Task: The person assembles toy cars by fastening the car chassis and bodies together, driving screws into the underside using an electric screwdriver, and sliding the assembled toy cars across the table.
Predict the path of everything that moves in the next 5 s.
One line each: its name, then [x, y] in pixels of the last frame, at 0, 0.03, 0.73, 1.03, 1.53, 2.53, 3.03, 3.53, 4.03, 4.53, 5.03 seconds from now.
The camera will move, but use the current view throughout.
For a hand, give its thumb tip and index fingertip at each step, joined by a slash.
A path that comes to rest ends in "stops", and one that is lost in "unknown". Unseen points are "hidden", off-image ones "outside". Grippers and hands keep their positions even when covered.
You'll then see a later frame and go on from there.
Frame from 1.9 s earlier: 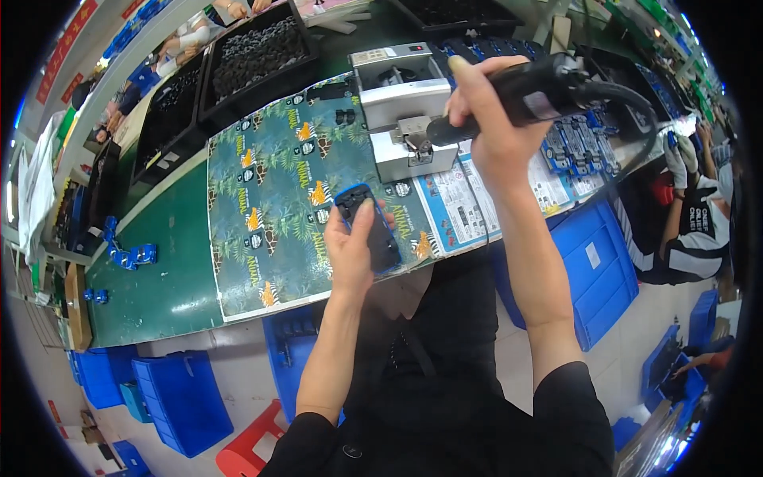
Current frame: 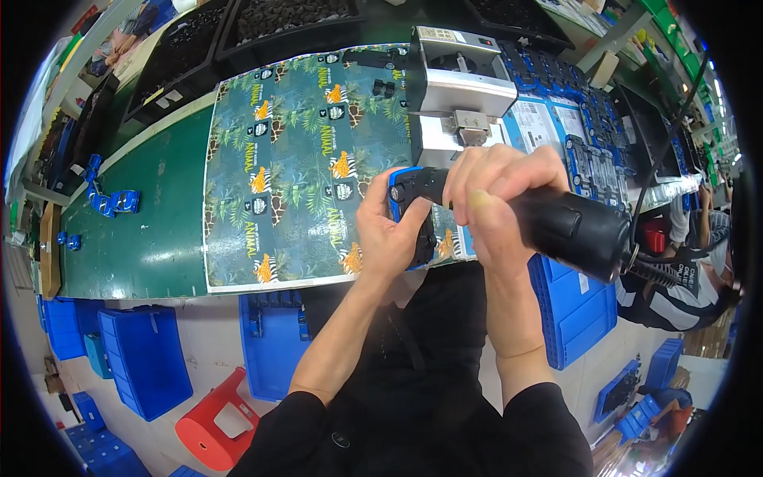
black electric screwdriver: [531, 218] [532, 219] [600, 190] [565, 125] [557, 220] [522, 248] [559, 254] [527, 236] [621, 293] [621, 289] [624, 225]
blue toy car with black chassis: [411, 218] [412, 219] [399, 212] [410, 214] [395, 205] [395, 203] [325, 219] [116, 230] stops
blue toy car with black chassis: [578, 165] [578, 165] [578, 165] [578, 165] [578, 165] [578, 165] [578, 165] [578, 165] [578, 165] [517, 171] [388, 200]
left hand: [428, 200]/[413, 176] [428, 200]/[414, 176] [417, 204]/[393, 170] [428, 213]/[410, 179] [413, 201]/[392, 170] [403, 187]/[398, 174] [353, 239]/[330, 188] [211, 256]/[180, 227] [533, 177]/[538, 154] [520, 195]/[523, 147] [389, 174]/[381, 158]
right hand: [466, 195]/[509, 186] [466, 199]/[508, 190] [604, 157]/[610, 159] [530, 85]/[538, 101] [530, 193]/[533, 202] [460, 253]/[492, 242] [583, 253]/[571, 233] [544, 222]/[533, 213] [614, 311]/[606, 276] [620, 307]/[611, 269] [630, 204]/[639, 190]

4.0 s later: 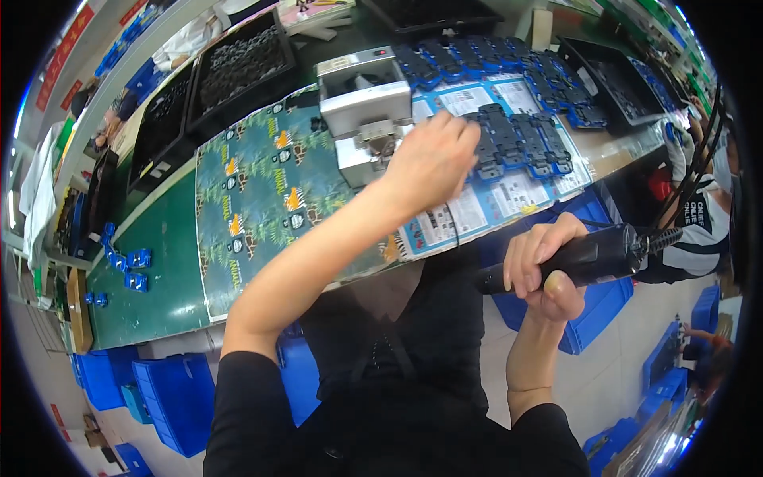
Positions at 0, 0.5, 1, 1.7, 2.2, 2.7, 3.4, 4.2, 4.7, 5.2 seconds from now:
black electric screwdriver: [566, 262] [580, 258] [532, 182] [420, 118] [352, 185] [357, 204] [451, 185] [442, 195] [408, 228] [412, 236]
blue toy car with black chassis: [483, 145] [470, 163] [325, 217] [345, 230] [340, 230] [340, 230] [337, 232] [332, 227] [326, 228] [322, 223]
left hand: [471, 165]/[469, 141] [474, 186]/[467, 138] [317, 198]/[312, 186] [340, 208]/[338, 196] [336, 202]/[342, 198] [350, 208]/[345, 201] [363, 220]/[343, 196] [360, 216]/[345, 191] [357, 214]/[346, 194] [359, 209]/[350, 195]
right hand: [554, 286]/[546, 247] [578, 279]/[566, 238] [530, 156]/[538, 135] [396, 83]/[399, 88] [333, 163]/[346, 147] [315, 189]/[336, 183] [462, 147]/[467, 145] [422, 181]/[427, 182] [358, 239]/[383, 225] [366, 248]/[392, 235]

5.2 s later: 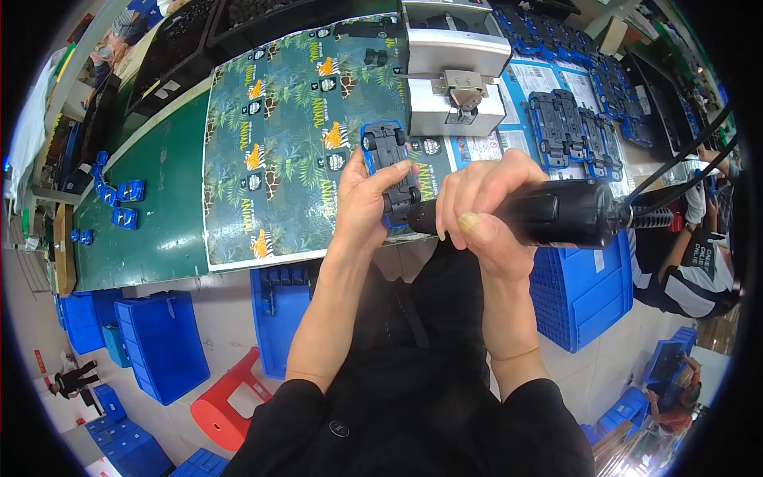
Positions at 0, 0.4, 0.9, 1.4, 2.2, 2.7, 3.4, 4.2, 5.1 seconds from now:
black electric screwdriver: [519, 215] [531, 241] [505, 216] [491, 211] [643, 296] [656, 280] [549, 67] [548, 148] [516, 188]
blue toy car with black chassis: [392, 174] [350, 181] [139, 237] [83, 243] stops
blue toy car with black chassis: [547, 129] hidden hidden hidden [550, 135] [559, 156] [389, 193] stops
left hand: [408, 162]/[396, 145] [411, 150]/[401, 132] [202, 226]/[182, 196] [130, 239]/[115, 237] [544, 154]/[544, 114] [548, 163]/[546, 121] [407, 178]/[401, 165] [415, 175]/[406, 157] [417, 186]/[402, 157]
right hand: [461, 218]/[487, 207] [553, 257]/[549, 216] [540, 209]/[525, 187] [519, 187]/[507, 175] [616, 323]/[624, 285] [626, 298]/[634, 266] [508, 24]/[523, 31] [535, 110]/[541, 101] [435, 165]/[484, 157]

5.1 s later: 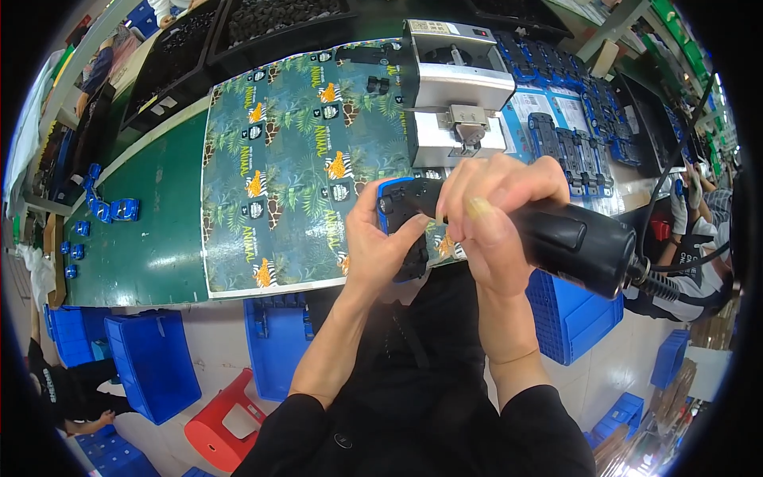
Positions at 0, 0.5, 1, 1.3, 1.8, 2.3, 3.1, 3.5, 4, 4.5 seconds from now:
black electric screwdriver: [531, 231] [537, 231] [571, 125] [536, 83] [545, 221] [505, 213] [568, 234] [569, 218] [541, 204] [539, 196]
blue toy car with black chassis: [403, 228] [411, 227] [424, 224] [403, 219] [394, 214] [399, 213] [407, 220] [419, 225] [354, 195] [135, 190]
left hand: [424, 217]/[409, 187] [428, 229]/[413, 186] [434, 242]/[415, 179] [411, 225]/[396, 178] [405, 214]/[389, 174] [402, 198]/[399, 171] [376, 191]/[394, 182] [363, 201]/[396, 187] [371, 221]/[352, 153] [194, 257]/[154, 231]
right hand: [459, 210]/[503, 203] [490, 219]/[524, 208] [526, 78]/[541, 86] [480, 65]/[495, 74] [510, 211]/[512, 203] [417, 234]/[452, 221] [507, 249]/[518, 230] [551, 200]/[544, 200] [524, 182]/[530, 178] [535, 174]/[532, 172]

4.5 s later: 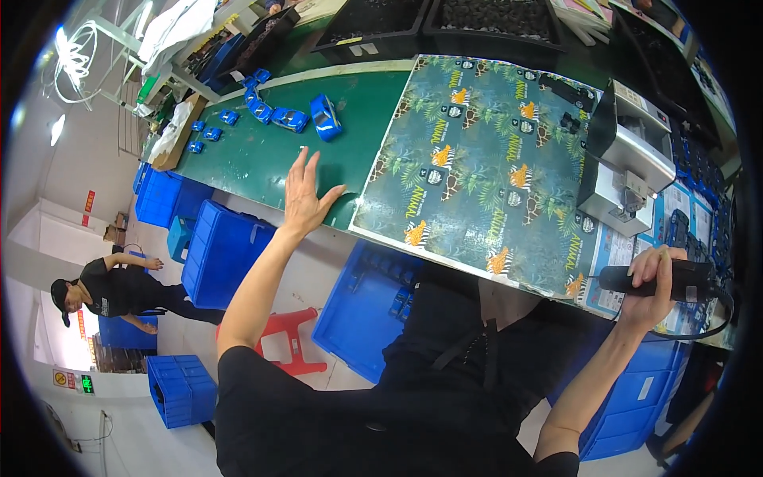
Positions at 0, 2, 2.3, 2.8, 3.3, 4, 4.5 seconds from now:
black electric screwdriver: [658, 280] [701, 207] [690, 169] [668, 243] [644, 242] [671, 277] [700, 214]
blue toy car with black chassis: hidden [568, 245] [567, 242] [561, 241] [568, 244] [582, 264] [597, 274]
left hand: [345, 189]/[319, 149] [543, 205]/[542, 201] [549, 214]/[546, 203] [558, 227]/[552, 209] [563, 233]/[560, 213] [567, 247]/[562, 216] [568, 267]/[573, 230]
right hand: [663, 259]/[661, 257] [682, 161]/[679, 184] [659, 137]/[665, 155] [669, 211]/[665, 211] [599, 199]/[620, 206] [653, 240]/[655, 245] [682, 170]/[688, 180]

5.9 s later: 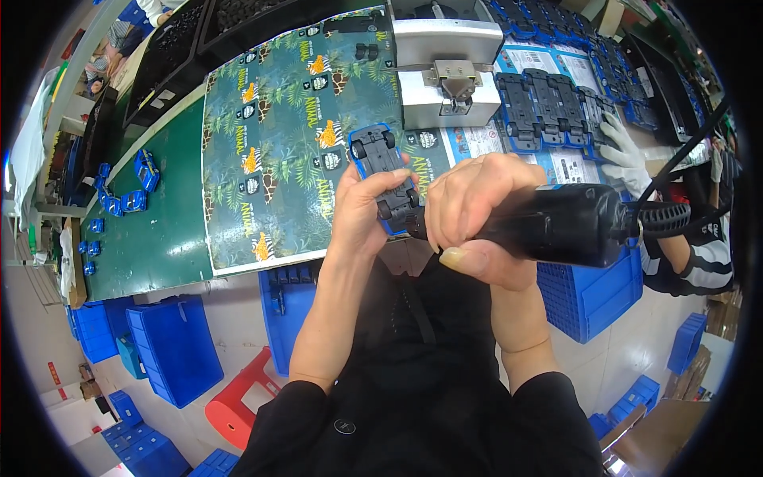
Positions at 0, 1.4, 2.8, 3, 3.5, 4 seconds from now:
black electric screwdriver: [525, 224] [570, 175] [642, 208] [597, 82] [504, 14] [465, 113]
blue toy car with black chassis: [386, 179] [73, 289] stops
blue toy car with black chassis: [516, 111] hidden [353, 167] [357, 186] [352, 187] [337, 190]
left hand: [401, 170]/[396, 153] [261, 244]/[228, 211] [334, 132]/[347, 123] [353, 150]/[359, 147] [370, 155]/[366, 145] [384, 156]/[379, 144]
right hand: [444, 260]/[474, 224] [561, 149]/[560, 147] [636, 190]/[635, 173] [552, 28]/[564, 33] outside/[457, 11] [427, 73]/[444, 57]

